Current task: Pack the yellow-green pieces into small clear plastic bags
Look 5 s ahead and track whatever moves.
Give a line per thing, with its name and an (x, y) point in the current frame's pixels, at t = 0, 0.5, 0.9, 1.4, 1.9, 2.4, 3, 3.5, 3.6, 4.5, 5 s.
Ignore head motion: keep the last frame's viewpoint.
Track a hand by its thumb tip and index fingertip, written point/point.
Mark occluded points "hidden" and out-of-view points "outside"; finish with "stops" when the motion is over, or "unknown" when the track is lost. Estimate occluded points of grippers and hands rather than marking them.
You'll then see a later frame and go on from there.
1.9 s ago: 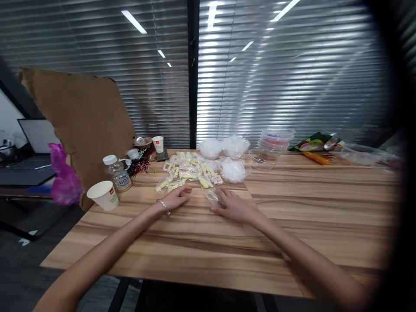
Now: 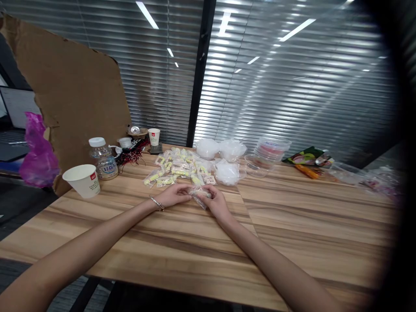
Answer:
left hand: (192, 198)/(196, 188) (192, 199)/(195, 191) (191, 198)/(196, 187) (191, 199)/(195, 190) (191, 199)/(195, 190) (192, 200)/(196, 192) (190, 196)/(197, 192) (191, 196)/(194, 195) stops

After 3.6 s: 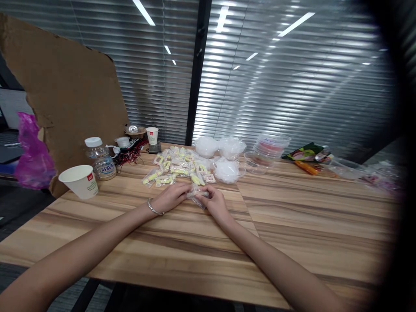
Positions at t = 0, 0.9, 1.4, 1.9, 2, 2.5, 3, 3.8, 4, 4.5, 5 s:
left hand: (190, 194)/(191, 195) (190, 197)/(190, 197) (187, 196)/(192, 196) (185, 196)/(192, 195) (186, 196)/(190, 196) (191, 199)/(193, 196) (190, 201)/(189, 199) (191, 203)/(188, 199) (191, 203)/(188, 199) (191, 203)/(190, 199) (190, 195)/(186, 191)

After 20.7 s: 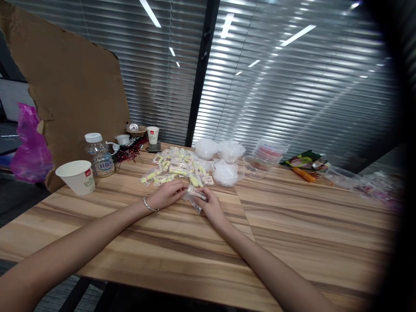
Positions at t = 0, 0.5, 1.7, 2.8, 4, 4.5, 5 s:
right hand: (197, 198)/(194, 193) (196, 198)/(194, 193) (196, 198)/(194, 192) (196, 198)/(193, 193) (196, 197)/(193, 193) (196, 193)/(198, 183) (197, 192)/(200, 183)

